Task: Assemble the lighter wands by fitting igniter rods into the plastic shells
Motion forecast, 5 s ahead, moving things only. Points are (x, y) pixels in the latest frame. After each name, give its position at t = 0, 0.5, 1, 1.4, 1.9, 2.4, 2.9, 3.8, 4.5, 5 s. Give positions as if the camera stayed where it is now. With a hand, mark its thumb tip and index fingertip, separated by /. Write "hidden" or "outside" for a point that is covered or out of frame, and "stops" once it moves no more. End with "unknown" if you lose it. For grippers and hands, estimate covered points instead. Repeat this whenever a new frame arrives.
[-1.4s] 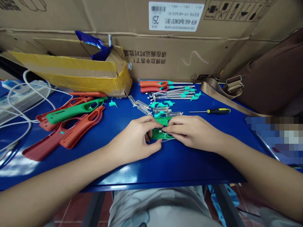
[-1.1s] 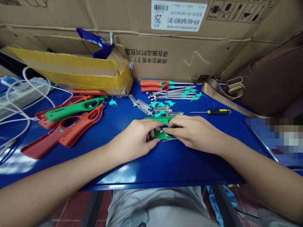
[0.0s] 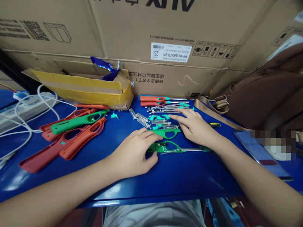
teal plastic trigger: (166, 117) (166, 117) (166, 117) (172, 115) (164, 133) (164, 142) (166, 136) (172, 144) (169, 144) (167, 146)
left hand: (156, 152)/(163, 141) (159, 149)/(163, 143) (159, 152)/(165, 145) (158, 149)/(166, 142) (161, 136)/(163, 135) (164, 147)/(161, 145) (165, 144)/(162, 138) (158, 148)/(162, 145) stops
right hand: (180, 122)/(168, 117) (182, 123)/(168, 115) (180, 120)/(175, 118) (178, 118)/(178, 120) (167, 140)/(170, 140) (163, 147)/(170, 142) (170, 135)/(174, 141) (182, 146)/(182, 152) (178, 147)/(177, 152) (177, 148)/(176, 153)

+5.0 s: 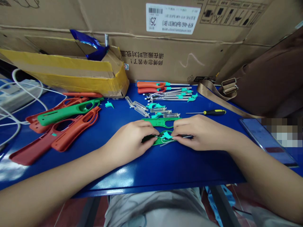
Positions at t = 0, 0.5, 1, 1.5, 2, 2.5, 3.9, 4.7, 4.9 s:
left hand: (156, 137)/(162, 137) (154, 137)/(160, 136) (153, 140)/(159, 138) (152, 140)/(159, 139) (154, 138)/(163, 134) (155, 138)/(164, 134) (157, 144)/(160, 138) stops
right hand: (177, 138)/(176, 143) (175, 136)/(176, 143) (175, 137)/(174, 143) (173, 137)/(172, 142) (175, 137)/(174, 143) (172, 139)/(172, 145) (165, 138)/(171, 138) (169, 143)/(167, 143) (171, 137)/(169, 138)

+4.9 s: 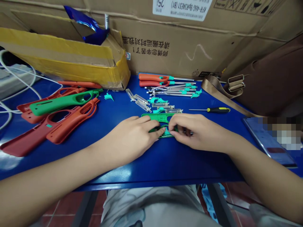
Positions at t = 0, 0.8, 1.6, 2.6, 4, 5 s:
clear plastic fuel tank: (143, 106) (143, 106) (143, 106) (143, 106) (137, 108) (157, 129)
left hand: (156, 139)/(163, 132) (158, 136)/(165, 135) (158, 136)/(164, 137) (157, 140)/(165, 138) (142, 110)/(143, 108) (161, 133)/(165, 132)
right hand: (173, 133)/(172, 135) (173, 133)/(171, 135) (173, 136)/(172, 136) (176, 134)/(173, 136) (174, 134)/(178, 137) (166, 130)/(176, 136)

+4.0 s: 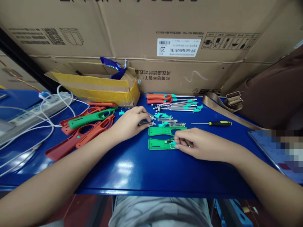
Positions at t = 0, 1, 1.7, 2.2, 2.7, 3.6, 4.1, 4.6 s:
clear plastic fuel tank: (145, 122) (161, 141) (161, 139) (161, 139) (161, 140) (161, 142) (161, 142) (161, 144)
left hand: (149, 124)/(150, 122) (166, 145)/(169, 143) (167, 142)/(171, 141) (168, 142)/(172, 142) (167, 143)/(171, 143) (168, 146)/(174, 147) (168, 147)/(174, 147) (168, 148)/(175, 147)
right hand: (177, 146)/(181, 149) (170, 141)/(179, 147) (175, 139)/(175, 144) (174, 141)/(175, 147) (174, 142)/(174, 148) (173, 143)/(176, 150) (173, 143)/(176, 150) (174, 145)/(180, 152)

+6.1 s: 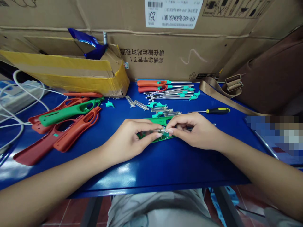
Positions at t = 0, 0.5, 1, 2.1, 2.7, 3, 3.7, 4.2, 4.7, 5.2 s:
clear plastic fuel tank: (152, 131) (151, 132) (151, 138) (155, 136) (155, 135) (155, 135) (155, 134) (158, 134) hidden hidden
left hand: (162, 135)/(167, 133) (158, 134)/(165, 133) (155, 141)/(162, 136) (156, 137)/(162, 136) (152, 137)/(155, 137) (150, 137)/(153, 135) (151, 138)/(154, 135) (156, 137)/(162, 134) (154, 138)/(162, 134) (152, 139)/(165, 134)
right hand: (168, 132)/(167, 135) (167, 132)/(166, 134) (176, 126)/(172, 126) (172, 140)/(173, 137) (170, 137)/(173, 137) (170, 136)/(174, 137) (175, 133)/(178, 139) (175, 133)/(176, 138) stops

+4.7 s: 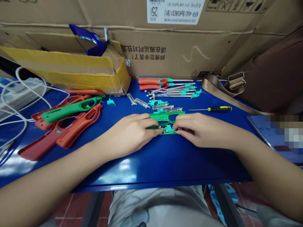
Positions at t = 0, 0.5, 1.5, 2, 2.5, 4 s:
green lighter shell cover half: (162, 117) (162, 117) (162, 117) (162, 117) (164, 116) (164, 129)
left hand: (155, 136)/(163, 132) (153, 136)/(166, 132) (161, 145)/(166, 139) (160, 140)/(165, 139) (160, 138)/(163, 135) (154, 136)/(159, 129)
right hand: (178, 131)/(176, 135) (176, 131)/(176, 136) (175, 134)/(174, 138) (173, 138)/(173, 140) (179, 123)/(176, 118) (174, 135)/(168, 126)

